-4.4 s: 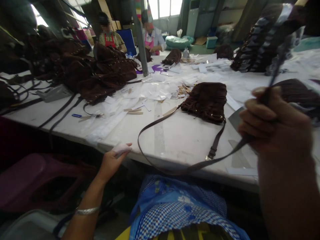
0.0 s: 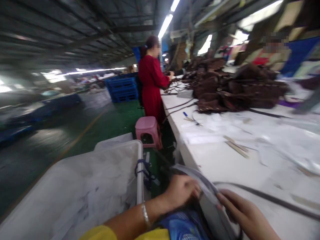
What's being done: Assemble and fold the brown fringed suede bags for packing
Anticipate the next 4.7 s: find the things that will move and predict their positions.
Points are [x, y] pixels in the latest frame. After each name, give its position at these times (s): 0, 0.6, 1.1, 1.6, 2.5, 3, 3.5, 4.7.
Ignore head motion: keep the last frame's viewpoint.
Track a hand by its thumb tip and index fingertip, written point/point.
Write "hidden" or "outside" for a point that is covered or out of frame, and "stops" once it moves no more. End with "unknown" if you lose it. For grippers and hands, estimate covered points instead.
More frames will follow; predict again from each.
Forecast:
brown fringed suede bag with strap: [260, 195] [246, 189] hidden hidden hidden hidden hidden outside
translucent plastic strap sleeve: [196, 177] [181, 198] [169, 184] [172, 181] [211, 192] [221, 189] [237, 195] [235, 196]
left hand: [197, 181]/[201, 193] [188, 196]/[188, 200] [179, 187]/[172, 190] [179, 183]/[172, 183] [229, 197]/[215, 196] [249, 202]/[231, 197] [290, 216]/[270, 208] [317, 233]/[280, 223]
right hand: [218, 194]/[214, 203] [216, 214]/[210, 199] [213, 228]/[210, 228] [213, 220]/[212, 218] [237, 209]/[231, 199] [294, 229]/[285, 221] [301, 234]/[291, 219] [308, 236]/[297, 231]

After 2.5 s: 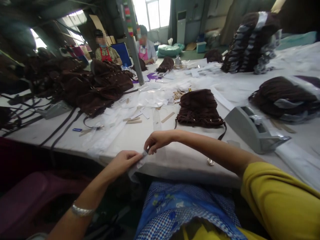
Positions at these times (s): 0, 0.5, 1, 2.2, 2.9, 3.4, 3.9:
brown fringed suede bag with strap: [198, 109] [200, 109] [199, 109] [193, 108] [196, 109] [203, 107] [205, 111]
translucent plastic strap sleeve: [136, 167] [139, 156] [147, 148] [147, 150] [157, 147] [162, 145] [149, 154]
left hand: [142, 156]/[141, 164] [150, 145]/[147, 153] [161, 133]/[159, 136] [168, 130]/[164, 138] [175, 127]/[170, 133] [170, 141]/[170, 150] [157, 157]/[155, 164]
right hand: [150, 155]/[147, 154] [167, 135]/[165, 135] [169, 134]/[165, 132] [169, 133]/[168, 134] [174, 127]/[174, 128] [176, 121]/[175, 120] [156, 152]/[153, 150]

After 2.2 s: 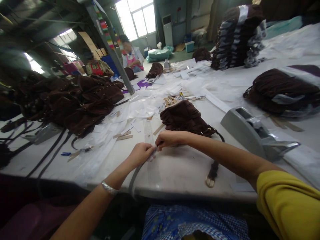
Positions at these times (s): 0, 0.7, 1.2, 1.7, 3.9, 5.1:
brown fringed suede bag with strap: [183, 118] [187, 117] [194, 114] [191, 128] hidden hidden
translucent plastic strap sleeve: [136, 175] [148, 169] [154, 165] [135, 185] hidden hidden
left hand: [157, 147]/[155, 156] [165, 141]/[162, 149] [160, 163]/[163, 171] [142, 191]/[142, 198] unknown
right hand: [160, 149]/[159, 151] [166, 140]/[166, 141] [167, 133]/[166, 131] [144, 179]/[141, 176] unknown

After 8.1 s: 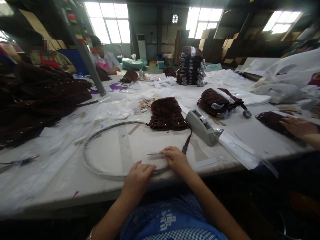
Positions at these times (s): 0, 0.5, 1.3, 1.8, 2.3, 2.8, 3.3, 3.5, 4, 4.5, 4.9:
translucent plastic strap sleeve: [90, 167] [90, 155] [93, 148] [106, 136] [117, 126] [91, 144] [94, 143] [95, 141] [99, 144] [104, 144] [106, 143]
left hand: [150, 172]/[157, 168] [150, 172]/[162, 168] [153, 175]/[164, 171] unknown
right hand: [167, 155]/[159, 153] [165, 151]/[158, 149] [161, 165]/[161, 162] unknown

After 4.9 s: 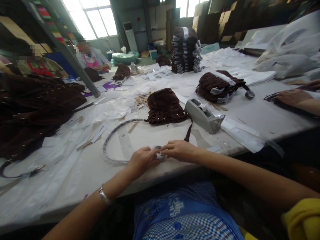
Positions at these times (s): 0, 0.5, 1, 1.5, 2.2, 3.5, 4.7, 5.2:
translucent plastic strap sleeve: [105, 145] [110, 144] [116, 150] [119, 147] [153, 159] [156, 155] [159, 157] [159, 157]
left hand: [157, 159]/[159, 154] [154, 162]/[156, 158] [153, 170]/[156, 164] [154, 169]/[157, 163] [148, 166]/[154, 162] [153, 167]/[157, 164] [122, 121]/[124, 120] [156, 169]/[159, 162]
right hand: [167, 156]/[161, 156] [166, 156]/[161, 158] [164, 161]/[161, 163] [162, 163]/[159, 165] [163, 159]/[159, 164] [164, 167]/[159, 164] [167, 162]/[165, 164] [167, 163]/[165, 164]

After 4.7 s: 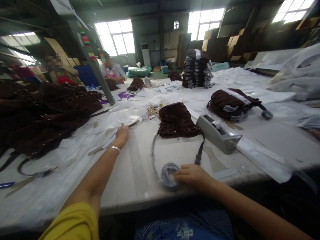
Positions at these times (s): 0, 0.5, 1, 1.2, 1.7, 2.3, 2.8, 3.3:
brown fringed suede bag with strap: [176, 121] [176, 120] [177, 121] [177, 122] [176, 122] [175, 124] [175, 125] [173, 129]
translucent plastic strap sleeve: [170, 174] [170, 174] [170, 171] [170, 169] [168, 160] [166, 156] [164, 161] [154, 169]
left hand: [134, 131]/[136, 130] [166, 188]/[170, 180] [167, 179]/[168, 178] [170, 181]/[169, 180] [166, 173]/[168, 168] [165, 169]/[166, 165] [155, 165]/[154, 158] [148, 170]/[153, 169]
right hand: [178, 181]/[176, 183] [178, 182]/[175, 183] [178, 182]/[176, 179] [176, 180]/[176, 181] [174, 171]/[171, 171] [171, 167]/[168, 167] [170, 171]/[166, 169] [159, 183]/[155, 180]

